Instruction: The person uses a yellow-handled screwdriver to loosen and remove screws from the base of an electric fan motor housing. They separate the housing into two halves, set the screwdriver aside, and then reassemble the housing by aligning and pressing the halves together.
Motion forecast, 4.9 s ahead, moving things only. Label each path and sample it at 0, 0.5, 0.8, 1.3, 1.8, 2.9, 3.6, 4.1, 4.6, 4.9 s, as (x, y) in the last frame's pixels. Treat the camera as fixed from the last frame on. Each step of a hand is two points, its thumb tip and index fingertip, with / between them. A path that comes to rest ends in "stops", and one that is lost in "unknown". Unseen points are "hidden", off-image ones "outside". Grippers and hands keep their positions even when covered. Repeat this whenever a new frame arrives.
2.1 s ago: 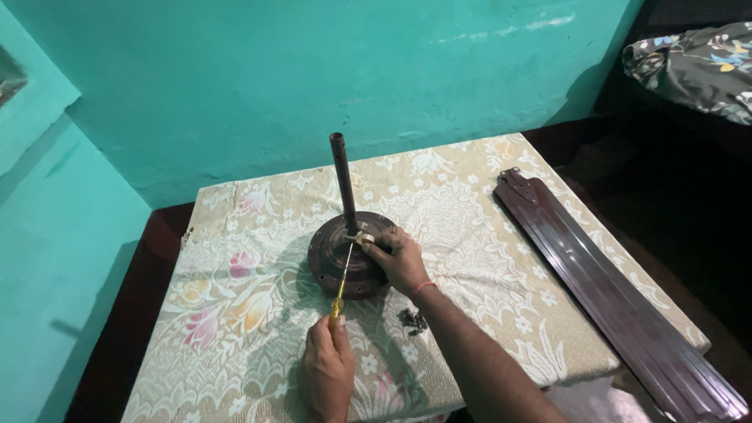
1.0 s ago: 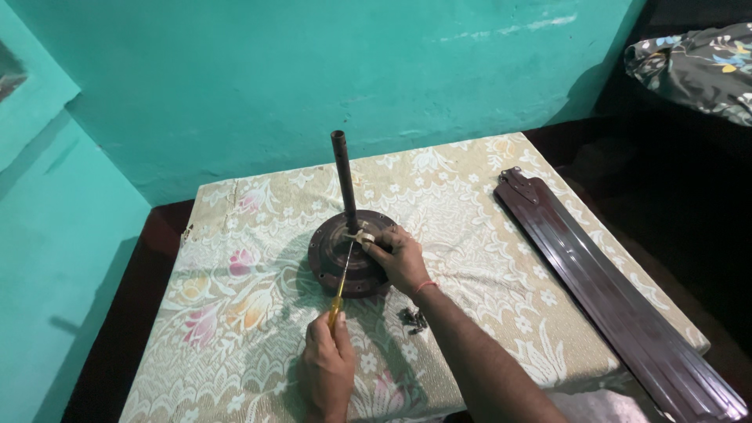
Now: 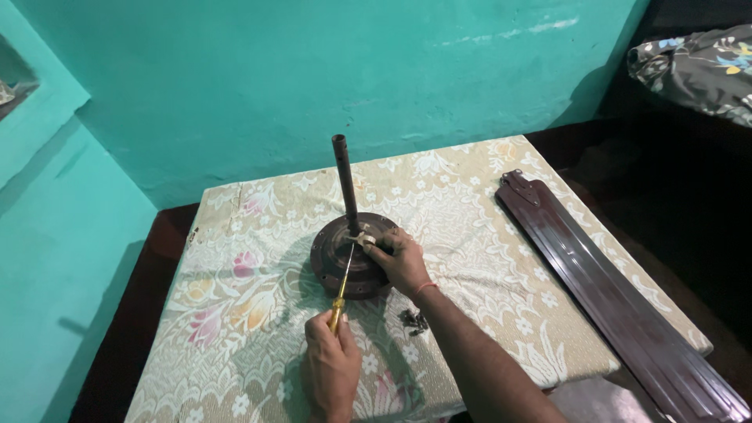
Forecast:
yellow-handled screwdriver: (341, 295) (340, 293) (341, 295) (341, 295) (340, 296) (346, 303) (395, 333) (395, 338) (376, 336) (358, 325)
small white fan capacitor with connector: (365, 239) (365, 238) (365, 238) (365, 238) (366, 240) (367, 245) (430, 280) (433, 295) stops
left hand: (343, 319)/(330, 316) (342, 315)/(331, 315) (345, 315)/(329, 313) (344, 316)/(330, 314) (340, 310)/(332, 314) (345, 320)/(336, 323) (393, 353)/(383, 346) (389, 354)/(382, 351) (373, 350)/(366, 343) (357, 341)/(348, 339)
right hand: (367, 250)/(374, 247) (367, 250)/(373, 245) (367, 249)/(374, 246) (367, 249)/(374, 246) (369, 252)/(375, 248) (373, 257)/(375, 254) (439, 296)/(441, 290) (439, 313)/(439, 301) (441, 312)/(442, 302) (444, 311)/(442, 293)

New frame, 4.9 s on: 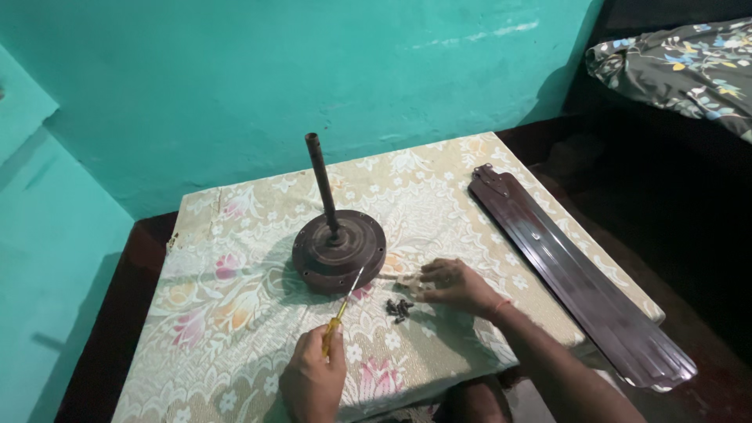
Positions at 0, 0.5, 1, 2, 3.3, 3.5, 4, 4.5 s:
yellow-handled screwdriver: (337, 317) (293, 279) (305, 222) (320, 211) (316, 214) stops
left hand: (337, 332)/(328, 331) (294, 288)/(288, 291) (311, 229)/(305, 234) (325, 229)/(329, 229) (323, 228)/(328, 229) (323, 229)/(328, 231) (321, 230)/(324, 231) (323, 225)/(325, 224)
right hand: (420, 300)/(419, 283) (364, 247)/(363, 239) (338, 232)/(338, 229) (341, 226)/(337, 226) (357, 225)/(355, 220) (389, 227)/(385, 221) (386, 235)/(380, 228) (346, 223)/(342, 224)

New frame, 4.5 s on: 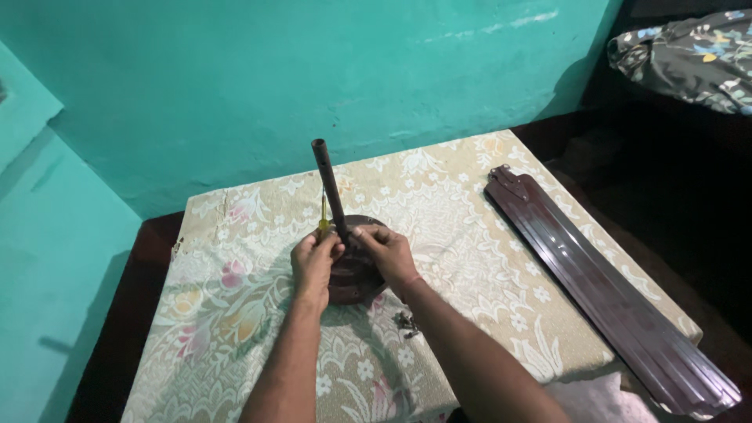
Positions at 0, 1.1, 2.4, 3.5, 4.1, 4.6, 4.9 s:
right hand: (358, 232)/(353, 232) (354, 236)/(350, 235) (352, 231)/(352, 230) (351, 236)/(346, 233) (364, 229)/(360, 221) (388, 236)/(377, 204) (362, 230)/(359, 228)

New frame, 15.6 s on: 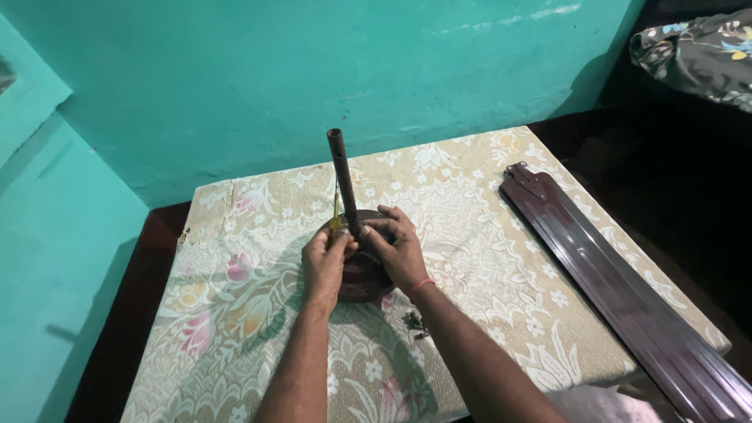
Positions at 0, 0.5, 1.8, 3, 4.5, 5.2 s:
right hand: (365, 232)/(364, 226) (364, 235)/(366, 221) (366, 234)/(365, 224) (367, 231)/(367, 226) (440, 265)/(442, 259) (439, 265)/(441, 261)

